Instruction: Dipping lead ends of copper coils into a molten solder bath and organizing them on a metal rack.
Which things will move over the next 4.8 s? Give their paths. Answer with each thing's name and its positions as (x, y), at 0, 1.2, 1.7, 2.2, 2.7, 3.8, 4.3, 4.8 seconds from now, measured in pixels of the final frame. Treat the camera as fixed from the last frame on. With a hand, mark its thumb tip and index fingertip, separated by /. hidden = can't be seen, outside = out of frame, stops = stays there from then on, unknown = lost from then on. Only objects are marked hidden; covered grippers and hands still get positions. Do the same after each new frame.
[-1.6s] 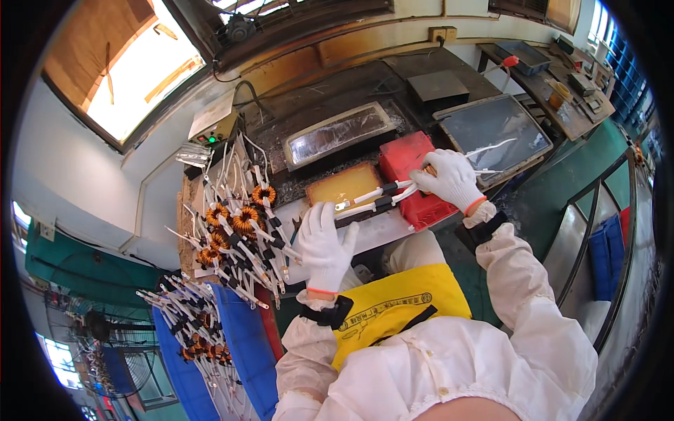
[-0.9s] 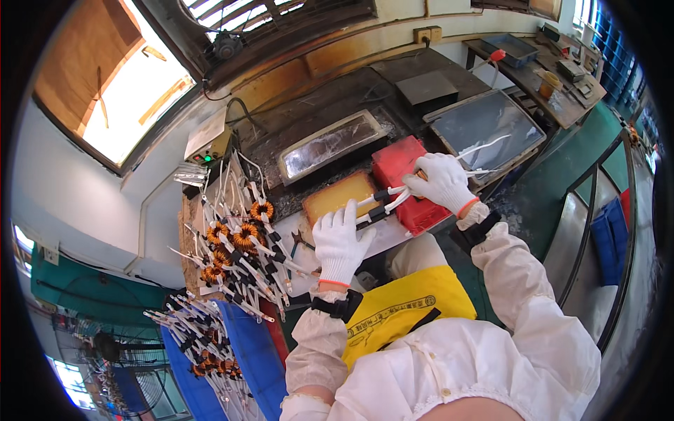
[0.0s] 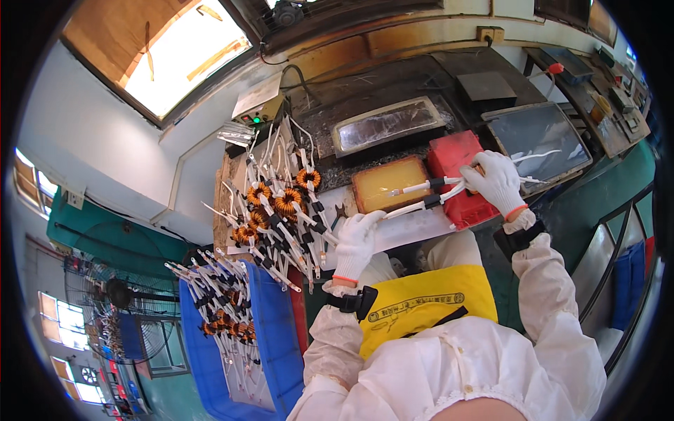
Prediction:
copper toroidal coil with white leads: (479, 172) (483, 174) (479, 171) (482, 174) (482, 174) (471, 163) (471, 161) (469, 154)
copper toroidal coil with white leads: (260, 194) (261, 194) (238, 187) (257, 186) (482, 264) (485, 185) (483, 180) (481, 171)
left hand: (370, 225)/(378, 213) (274, 204)/(272, 212) (248, 195)/(255, 198) (259, 219)/(273, 213) (430, 269)/(435, 266) (446, 178)/(444, 167) (450, 175)/(447, 165) (449, 165)/(447, 154)
right hand: (467, 172)/(478, 171) (471, 174)/(480, 171) (471, 173)/(480, 170) (472, 170)/(471, 148) (473, 252)/(471, 239) (482, 193)/(477, 175) (483, 191)/(481, 160) (483, 175)/(480, 139)

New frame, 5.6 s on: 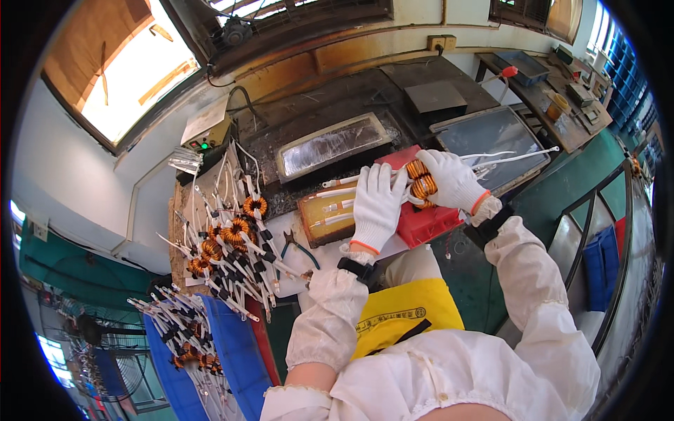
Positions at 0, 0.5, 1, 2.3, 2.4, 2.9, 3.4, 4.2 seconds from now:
left hand: (400, 197)/(400, 171) (383, 203)/(382, 196) (391, 186)/(390, 180) stops
right hand: (428, 192)/(421, 156) (425, 190)/(424, 159) (429, 191)/(422, 156) (425, 189)/(421, 158) (422, 190)/(422, 159) (417, 190)/(419, 159) stops

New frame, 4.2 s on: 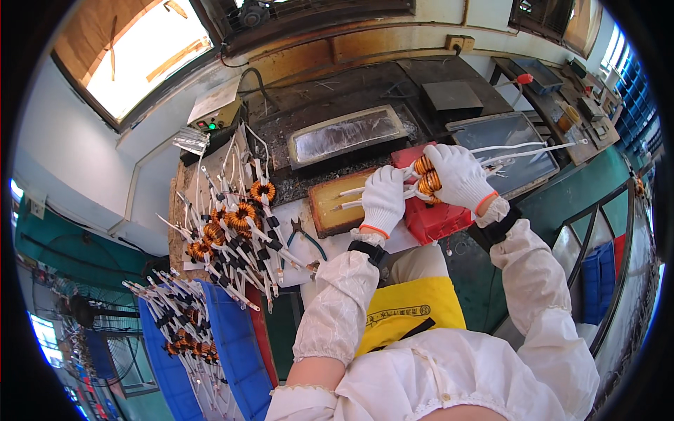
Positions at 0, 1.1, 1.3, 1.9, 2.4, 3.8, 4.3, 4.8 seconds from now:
copper toroidal coil with white leads: (424, 165) (433, 164) (431, 166) (443, 163) (430, 143) (416, 142) (412, 144) (403, 139)
copper toroidal coil with white leads: (431, 183) (438, 184) (435, 184) (437, 184) (423, 163) (410, 155) (405, 153) (397, 149)
left hand: (403, 184)/(398, 176) (405, 182)/(401, 172) (404, 181)/(401, 171) (407, 206)/(414, 187) (418, 163)/(429, 153) (409, 147)/(419, 146) (408, 149)/(420, 145) (398, 149)/(414, 146)
right hand: (428, 187)/(431, 155) (437, 186)/(437, 153) (437, 190)/(433, 154) (434, 188)/(428, 162) (427, 164)/(427, 141) (420, 154)/(425, 137) (411, 152)/(417, 136) (412, 150)/(416, 132)

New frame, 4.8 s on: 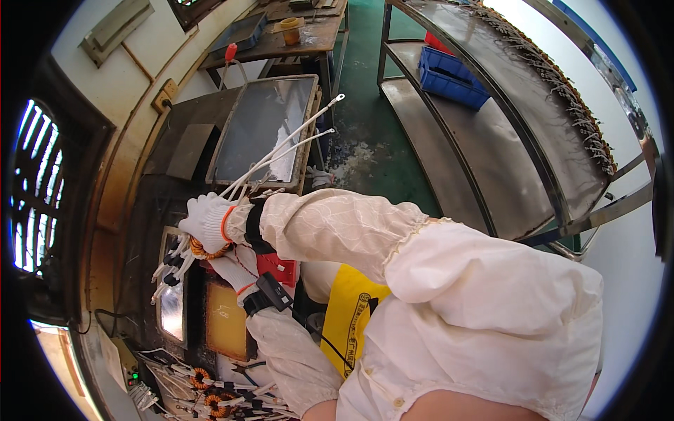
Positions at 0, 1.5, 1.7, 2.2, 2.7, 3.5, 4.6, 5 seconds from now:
copper toroidal coil with white leads: (200, 238) (210, 218) (207, 221) (208, 216) (208, 219) (204, 223) (214, 209) (206, 221)
copper toroidal coil with white leads: (206, 248) (223, 230) (222, 231) (222, 226) (220, 227) (217, 230) (226, 216) (218, 228)
left hand: (210, 242)/(216, 223) (217, 229)/(220, 211) (216, 232)/(218, 213) (215, 231)/(217, 213) (213, 233)/(217, 213) (214, 234)/(220, 211) stops
right hand: (210, 244)/(196, 228) (212, 237)/(201, 214) stops

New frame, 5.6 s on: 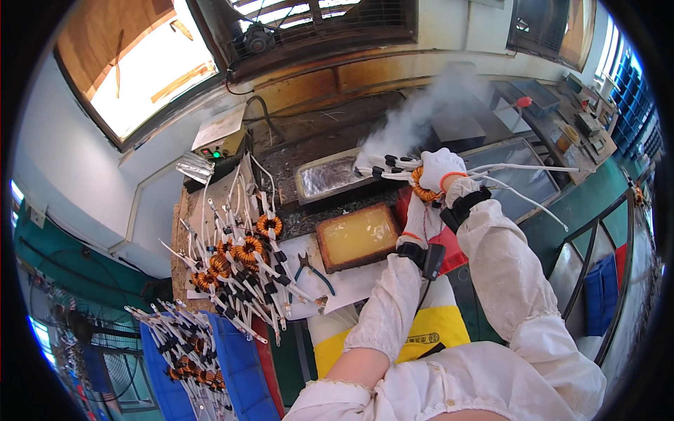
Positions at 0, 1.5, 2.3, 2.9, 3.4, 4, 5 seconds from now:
copper toroidal coil with white leads: (425, 172) (450, 188) (467, 205) (464, 198) (478, 220) (479, 212) (477, 212)
copper toroidal coil with white leads: (425, 185) (438, 199) (447, 209) (448, 208) (458, 225) (462, 221) (458, 218)
left hand: (415, 182)/(431, 176) (424, 187)/(442, 184) (430, 190)/(443, 189) (424, 221)/(422, 207) (423, 226)/(423, 209) (464, 206)/(469, 187) (457, 214)/(452, 183)
right hand: (422, 177)/(428, 164) (438, 201)/(453, 179) (448, 217)/(468, 188) (445, 213)/(458, 195) (451, 228)/(477, 206) (453, 216)/(472, 197) (457, 213)/(473, 200)

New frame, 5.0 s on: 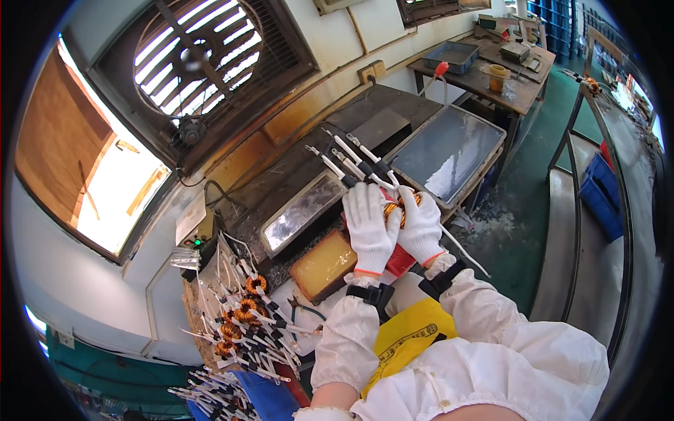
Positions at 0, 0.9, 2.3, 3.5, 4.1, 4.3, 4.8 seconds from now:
left hand: (394, 211)/(374, 188) (406, 221)/(386, 210) (388, 222)/(379, 212) (399, 221)/(386, 211) (400, 220)/(387, 210) (402, 221)/(387, 210) (401, 241)/(378, 229)
right hand: (395, 210)/(403, 192) (404, 219)/(409, 195) (396, 221)/(401, 205) (400, 222)/(409, 195) (402, 220)/(408, 195) (404, 221)/(410, 196) (398, 225)/(406, 196)

